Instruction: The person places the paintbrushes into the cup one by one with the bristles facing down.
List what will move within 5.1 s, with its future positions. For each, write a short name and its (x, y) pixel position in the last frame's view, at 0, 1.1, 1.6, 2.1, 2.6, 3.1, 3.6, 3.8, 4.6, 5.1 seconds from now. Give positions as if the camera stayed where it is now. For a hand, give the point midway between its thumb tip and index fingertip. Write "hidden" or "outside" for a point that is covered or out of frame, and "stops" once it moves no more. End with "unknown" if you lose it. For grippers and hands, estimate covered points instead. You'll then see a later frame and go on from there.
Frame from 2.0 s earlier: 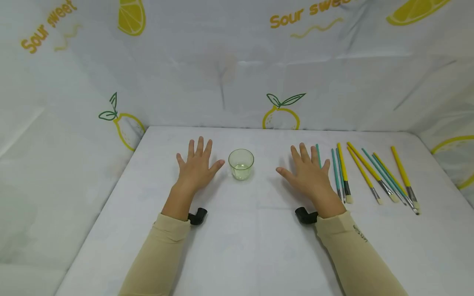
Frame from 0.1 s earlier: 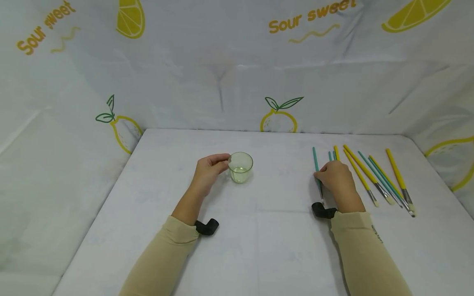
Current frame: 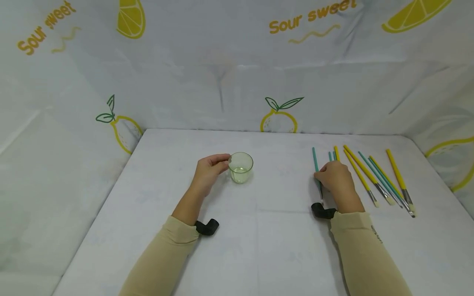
teal paintbrush: (318, 174) (297, 143) (272, 129) (257, 142) (249, 149) (242, 147) stops
right hand: (324, 177) (305, 148) (274, 137) (261, 146) (254, 153) (249, 153) (249, 154) (251, 153) (309, 145) (347, 152)

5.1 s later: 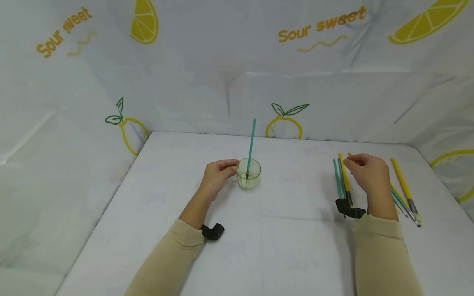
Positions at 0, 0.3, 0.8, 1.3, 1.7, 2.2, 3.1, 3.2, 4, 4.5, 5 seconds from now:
thick yellow paintbrush: (346, 180) (346, 180) (346, 180) (345, 182) (346, 180) (337, 160) (277, 136) (273, 135) (253, 152) stops
right hand: (352, 160) (355, 169) (355, 180) (352, 183) (355, 180) (345, 159) (281, 140) (277, 140) (260, 152) stops

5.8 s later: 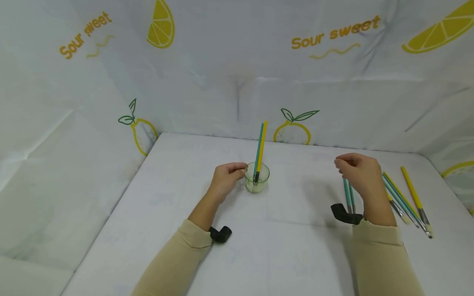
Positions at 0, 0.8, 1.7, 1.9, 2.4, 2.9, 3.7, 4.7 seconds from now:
thin teal paintbrush: (352, 196) (352, 196) (351, 192) (352, 192) (353, 191) (357, 178) (322, 153) (266, 156)
right hand: (343, 159) (361, 182) (360, 195) (360, 195) (361, 194) (362, 182) (325, 155) (270, 157)

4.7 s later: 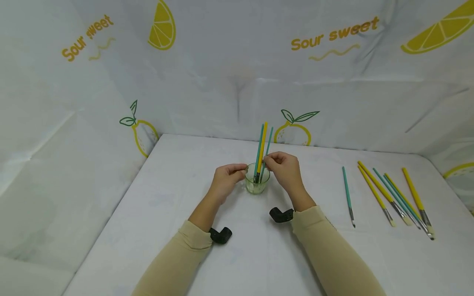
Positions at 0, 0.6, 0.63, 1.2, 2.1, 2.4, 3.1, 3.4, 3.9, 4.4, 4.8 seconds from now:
teal paintbrush: (348, 197) (348, 197) (348, 197) (348, 197) (348, 197) (348, 197) (348, 196) (347, 194) (333, 169) (312, 149) (291, 138)
right hand: (270, 158) (268, 161) (268, 161) (271, 161) (349, 177) (354, 190) (354, 195) (355, 194) (339, 167) (317, 150) (296, 140)

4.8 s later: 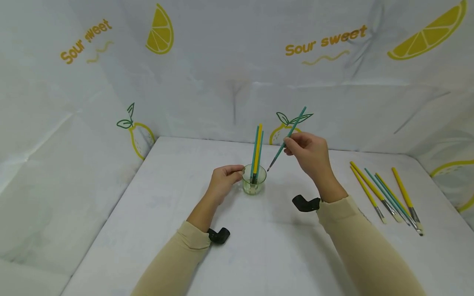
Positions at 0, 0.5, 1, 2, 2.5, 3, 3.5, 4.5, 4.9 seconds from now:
teal paintbrush: (287, 139) (265, 157) (261, 160) stops
slim yellow paintbrush: (367, 194) (367, 194) (367, 194) (367, 194) (367, 194) (367, 194) (367, 194) (365, 191) (348, 180)
right hand: (291, 141) (270, 156) (265, 160) (265, 158) (289, 156) (347, 163) (372, 182) (369, 187) (352, 174)

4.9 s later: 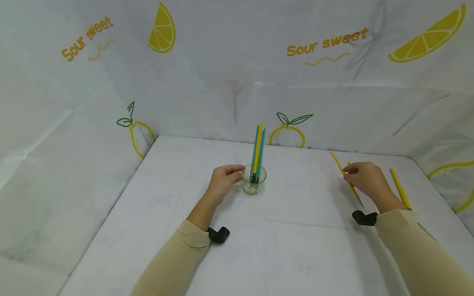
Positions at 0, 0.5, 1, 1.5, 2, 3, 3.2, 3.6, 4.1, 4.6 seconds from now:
slim yellow paintbrush: (348, 181) (320, 160) (291, 142) (269, 146) (264, 158) (258, 160) stops
right hand: (351, 175) (324, 153) (296, 139) (276, 143) (270, 154) (262, 159) (262, 160) (261, 161) (262, 161) (284, 153)

